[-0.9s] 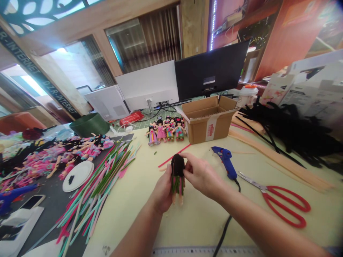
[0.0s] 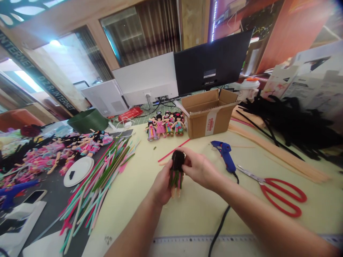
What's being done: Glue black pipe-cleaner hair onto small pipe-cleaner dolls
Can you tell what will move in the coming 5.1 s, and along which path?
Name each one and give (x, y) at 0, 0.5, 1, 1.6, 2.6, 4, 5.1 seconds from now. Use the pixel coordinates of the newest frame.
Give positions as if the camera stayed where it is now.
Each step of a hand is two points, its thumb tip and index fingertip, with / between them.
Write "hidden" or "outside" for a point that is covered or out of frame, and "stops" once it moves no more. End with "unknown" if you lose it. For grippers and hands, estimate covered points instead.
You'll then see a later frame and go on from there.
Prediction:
black-haired pipe-cleaner doll in green and pink dress: (177, 171) (178, 171) (178, 172) (177, 164) (171, 163) (179, 167) (178, 167)
left hand: (173, 158)/(182, 163) (176, 160)/(185, 162) (174, 158)/(185, 164) (179, 163)/(184, 167) (177, 163)/(177, 152) (186, 167)/(184, 157) (184, 168)/(184, 155)
right hand: (185, 166)/(175, 152) (188, 166)/(175, 154) (186, 166)/(175, 153) (183, 160)/(175, 149) (177, 162)/(172, 149) (184, 164)/(178, 152) (186, 165)/(182, 160)

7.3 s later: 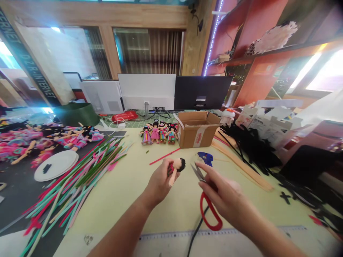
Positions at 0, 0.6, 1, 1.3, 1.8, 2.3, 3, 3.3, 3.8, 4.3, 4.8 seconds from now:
black-haired pipe-cleaner doll in green and pink dress: (174, 170) (172, 167) (173, 166) (171, 165) (171, 165) (174, 167) (172, 171) (169, 175) (164, 174) (167, 171) (167, 162)
red-handled scissors: (206, 195) (185, 186) (185, 187) (188, 190) (199, 191) (205, 192) (212, 185) (211, 183) (207, 190) (202, 190) (188, 180)
left hand: (178, 172)/(177, 164) (174, 169)/(173, 162) (174, 169)/(173, 160) (173, 168)/(172, 159) (172, 169)/(173, 158) (174, 170)/(176, 160) (175, 167)/(177, 163) (166, 164)/(178, 163) (161, 163)/(173, 164) (167, 165)/(171, 166) (172, 163)/(168, 160)
right hand: (203, 181)/(196, 165) (185, 178)/(183, 162) (185, 177)/(183, 162) (186, 178)/(183, 164) (192, 175)/(187, 160) (196, 176)/(188, 162) (199, 165)/(192, 153) (195, 161)/(187, 152) (188, 161)/(180, 156) (187, 164)/(178, 158) (182, 170)/(178, 157)

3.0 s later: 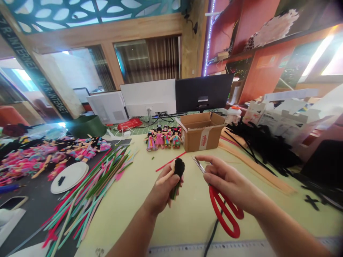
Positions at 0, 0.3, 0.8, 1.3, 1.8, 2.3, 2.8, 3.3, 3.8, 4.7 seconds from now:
black-haired pipe-cleaner doll in green and pink dress: (176, 178) (172, 184) (168, 183) (171, 179) (170, 169) (170, 170) (170, 169) (170, 169) (165, 176) (170, 180)
red-handled scissors: (217, 194) (216, 192) (210, 201) (206, 201) (192, 188) (190, 188) (192, 191) (191, 188) (207, 186) (217, 191)
left hand: (179, 175)/(181, 170) (169, 173)/(181, 171) (164, 171)/(176, 172) (170, 173)/(175, 174) (176, 170)/(172, 167) (175, 171)/(171, 167) (175, 170)/(171, 167) (174, 170)/(170, 167) (165, 165)/(170, 173) (166, 171)/(173, 184)
right hand: (202, 172)/(195, 159) (197, 168)/(190, 159) (190, 169)/(182, 163) (189, 171)/(181, 165) (186, 177)/(181, 164) (185, 178)/(179, 164) (185, 180)/(180, 168) (185, 179)/(180, 166) (201, 173)/(197, 168) (176, 169)/(179, 171)

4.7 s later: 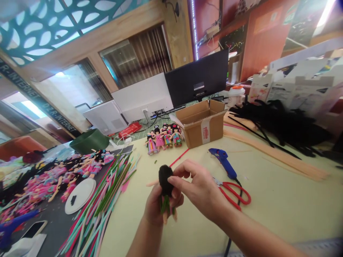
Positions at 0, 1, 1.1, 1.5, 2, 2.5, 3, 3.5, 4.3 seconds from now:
black-haired pipe-cleaner doll in green and pink dress: (167, 191) (168, 190) (170, 193) (180, 194) (176, 183) (177, 181) (178, 180) (178, 175) (175, 174)
left hand: (162, 182)/(172, 195) (164, 177)/(175, 181) (167, 178)/(176, 188) (170, 176)/(189, 200) (184, 183)/(183, 188) (184, 181)/(184, 183) (183, 181)/(185, 182) (182, 179)/(184, 173) (180, 179)/(179, 167)
right hand: (172, 177)/(175, 179) (183, 170)/(182, 168) (181, 176)/(178, 164) (182, 186)/(175, 158) (182, 169)/(180, 155) (177, 174)/(183, 170) (178, 174)/(181, 168) (178, 171)/(183, 168) (177, 175)/(179, 169)

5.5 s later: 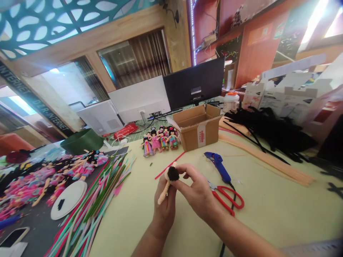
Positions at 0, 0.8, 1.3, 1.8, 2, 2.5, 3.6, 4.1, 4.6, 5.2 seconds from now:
black-haired pipe-cleaner doll in green and pink dress: (170, 180) (172, 178) (173, 177) (174, 179) (173, 180) (173, 179) (174, 179) (175, 180) (175, 181) (173, 188)
right hand: (173, 178)/(174, 173) (174, 175)/(174, 169) (173, 175)/(175, 169) (173, 174)/(175, 171) (173, 174)/(175, 172) (174, 174)/(175, 173) (176, 175)/(177, 161) (177, 176)/(174, 168) (176, 176)/(175, 169) (184, 170)/(174, 165)

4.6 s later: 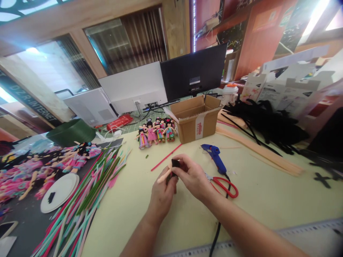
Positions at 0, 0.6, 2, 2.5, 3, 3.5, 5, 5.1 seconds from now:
black-haired pipe-cleaner doll in green and pink dress: (172, 173) (170, 180) (172, 183) (166, 179) (167, 177) (163, 174) stops
left hand: (177, 174)/(179, 171) (176, 177)/(175, 174) (161, 168)/(177, 175) (155, 164)/(173, 170) (163, 166)/(175, 166) (158, 164)/(167, 164) (171, 177)/(171, 170) (169, 177)/(170, 166)
right hand: (173, 168)/(172, 161) (182, 162)/(172, 157) (170, 167)/(177, 174) (178, 160)/(179, 165) (171, 174)/(174, 175) (172, 170)/(175, 175) unknown

